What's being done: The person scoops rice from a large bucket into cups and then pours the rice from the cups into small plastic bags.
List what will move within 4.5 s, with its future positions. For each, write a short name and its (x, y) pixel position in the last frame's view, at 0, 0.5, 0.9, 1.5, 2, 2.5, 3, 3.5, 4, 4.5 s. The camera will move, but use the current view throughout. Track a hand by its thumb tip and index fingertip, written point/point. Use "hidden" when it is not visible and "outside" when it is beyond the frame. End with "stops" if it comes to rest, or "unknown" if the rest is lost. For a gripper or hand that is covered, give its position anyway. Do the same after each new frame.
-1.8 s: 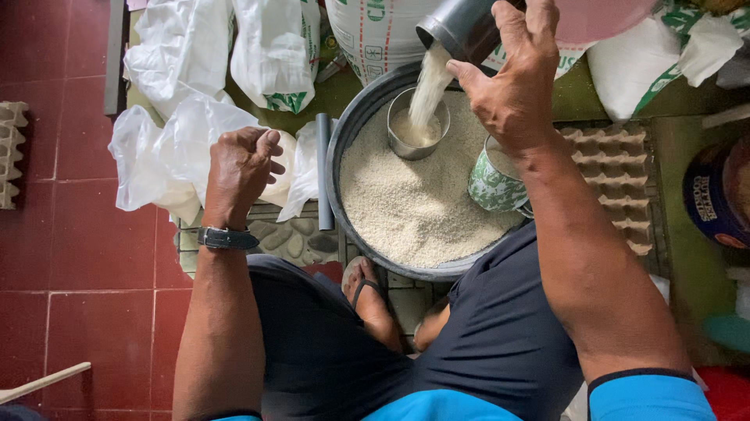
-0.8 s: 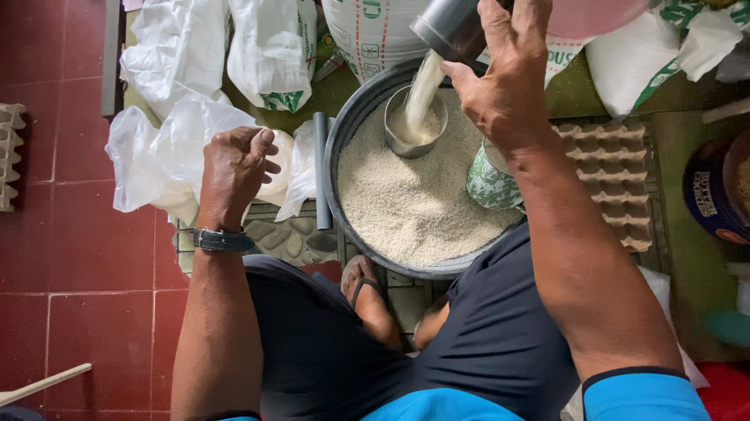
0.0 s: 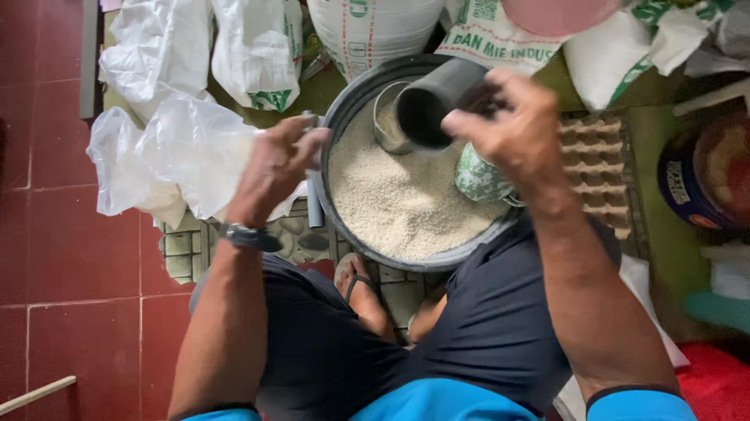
small dark metal measuring cup: (443, 103) (365, 168) (362, 155) (365, 156) (365, 156) (365, 156) (365, 156) (410, 186) (426, 188) (423, 192)
green and white enamel mug: (483, 174) (483, 174) (483, 174) (495, 147) (473, 166) (474, 178) (481, 184) (502, 178) (531, 172) (562, 175)
left hand: (323, 132)/(317, 125) (352, 179)/(361, 196) (357, 173)/(354, 189) (431, 220)/(399, 202) (443, 200)/(441, 204) (474, 194)/(454, 170) (350, 155)/(330, 137) (397, 201)/(383, 172) (411, 198)/(403, 178) (366, 153)/(364, 172)
right hand: (455, 109)/(467, 93) (477, 141)/(509, 107) (532, 179)/(541, 189) (502, 169)/(512, 179) (466, 199)/(474, 207) (488, 200)/(503, 221) (490, 199)/(505, 218) (509, 197)/(506, 215) (543, 185)/(556, 208) (552, 170)/(591, 195)

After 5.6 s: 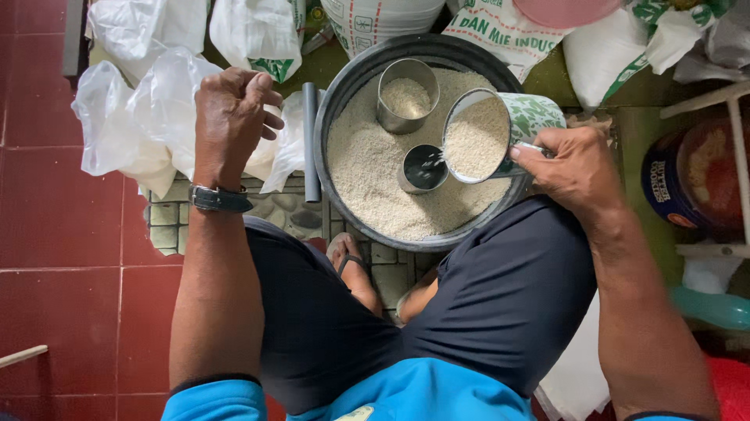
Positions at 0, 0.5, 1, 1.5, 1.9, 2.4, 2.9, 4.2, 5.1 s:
green and white enamel mug: (499, 136) (504, 134) (504, 133) (508, 132) (507, 131) (508, 127) (514, 127) (508, 121) (501, 120)
left hand: (264, 77)/(278, 86) (260, 79)/(275, 94) (255, 77)/(269, 90) (257, 78)/(269, 94) (253, 79)/(268, 95) (253, 81)/(266, 95) (256, 85)/(270, 101) stops
right hand: (515, 149)/(547, 170) (518, 149)/(544, 170) (511, 149)/(550, 170) (510, 146)/(543, 171) (508, 147)/(548, 167) (506, 148)/(547, 166) (510, 151)/(548, 169) (503, 147)/(539, 167) (492, 153)/(528, 168)

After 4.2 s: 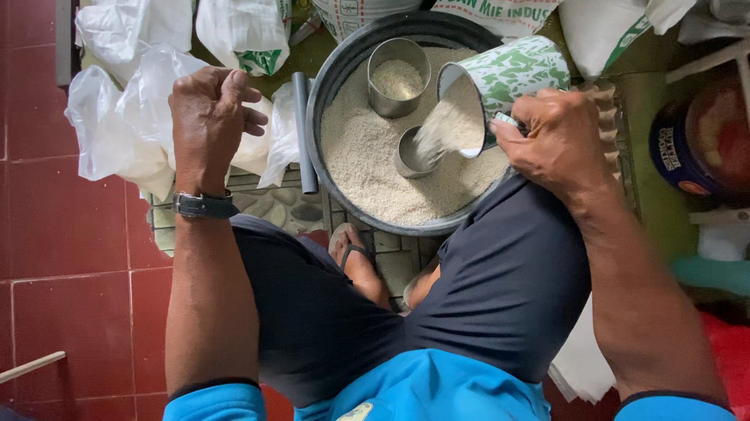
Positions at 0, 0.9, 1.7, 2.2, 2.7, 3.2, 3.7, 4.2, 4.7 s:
right hand: (498, 120)/(536, 138) (486, 128)/(525, 139) (487, 126)/(524, 137) (485, 127)/(519, 138) (476, 131)/(511, 140) (486, 131)/(518, 143) (478, 130)/(509, 144) (480, 127)/(514, 146) (485, 130)/(523, 140)

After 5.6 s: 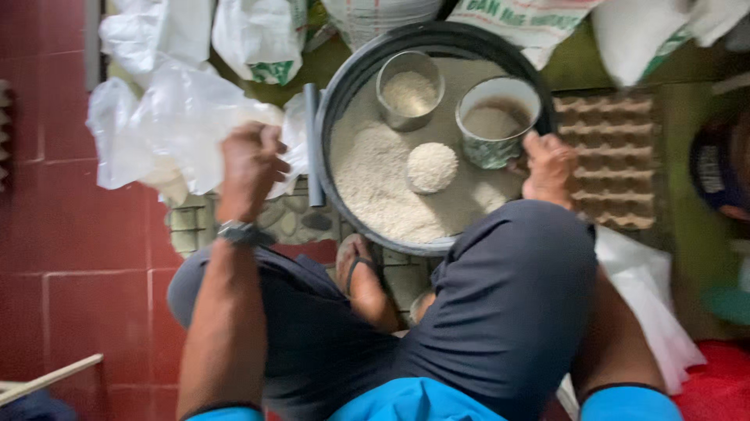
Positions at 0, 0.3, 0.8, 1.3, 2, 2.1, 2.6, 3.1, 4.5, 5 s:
short grey plastic pipe: (313, 145) (313, 145) (313, 143) (295, 143) (417, 168) (414, 175) (436, 199) (442, 179) (293, 101) (305, 129)
left hand: (268, 120)/(278, 133) (306, 174)/(301, 179) (309, 160)/(308, 178) (306, 170)/(301, 180) (414, 227)/(409, 225) (423, 223)/(421, 217) (382, 180)/(384, 174) (394, 156)/(398, 158) (307, 123)/(298, 121) (310, 131)/(303, 123)
right hand: (530, 134)/(533, 147) (567, 129)/(567, 134) unknown

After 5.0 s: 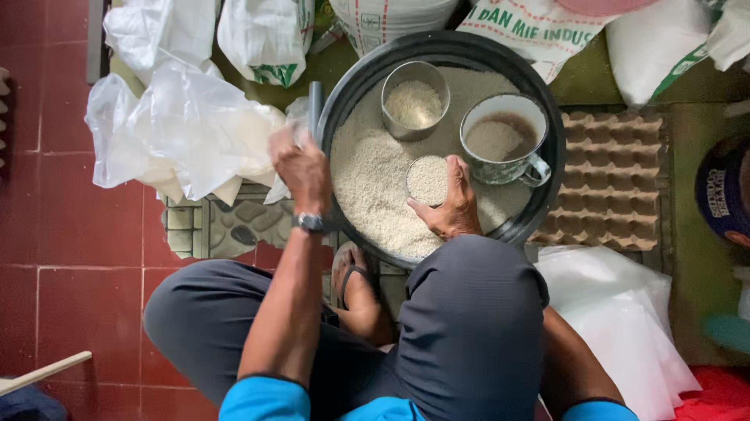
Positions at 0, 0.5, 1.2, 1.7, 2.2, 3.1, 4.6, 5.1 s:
small dark metal measuring cup: (431, 181) (451, 175) (472, 169) (498, 79) (480, 71) (477, 37) (491, 14) (485, 12)
left hand: (313, 136)/(306, 128) (422, 147)/(444, 154) (440, 140)/(461, 168) (329, 142)/(331, 141) (263, 105)/(270, 108) (235, 114)/(255, 118) (405, 253)/(392, 248) (405, 254)/(391, 249)
right hand: (409, 202)/(450, 158) (427, 211)/(472, 142) (508, 175)/(506, 161) (517, 80)/(523, 68) (496, 68)/(513, 50) (482, 41)/(516, 15) (485, 26)/(521, 8) (478, 20)/(521, 22)

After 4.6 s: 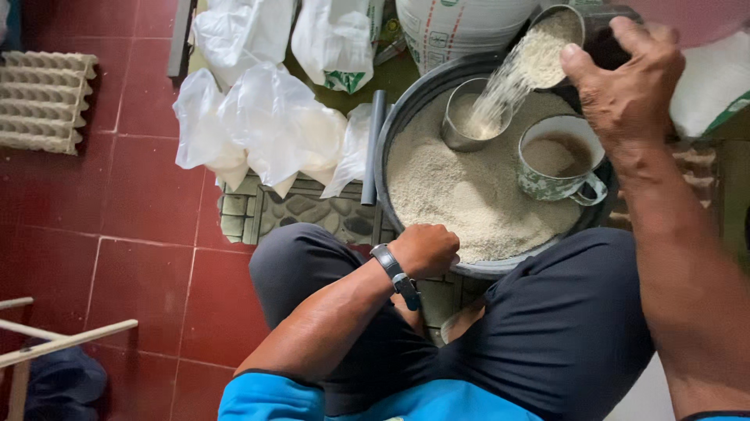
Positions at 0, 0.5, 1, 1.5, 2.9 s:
small dark metal measuring cup: (572, 42) (568, 40) (585, 31) (578, 28) (575, 26)
right hand: (564, 52)/(601, 38) (559, 46)/(601, 51) (558, 47)/(598, 40) (552, 52)/(593, 27) (544, 50)/(597, 3)

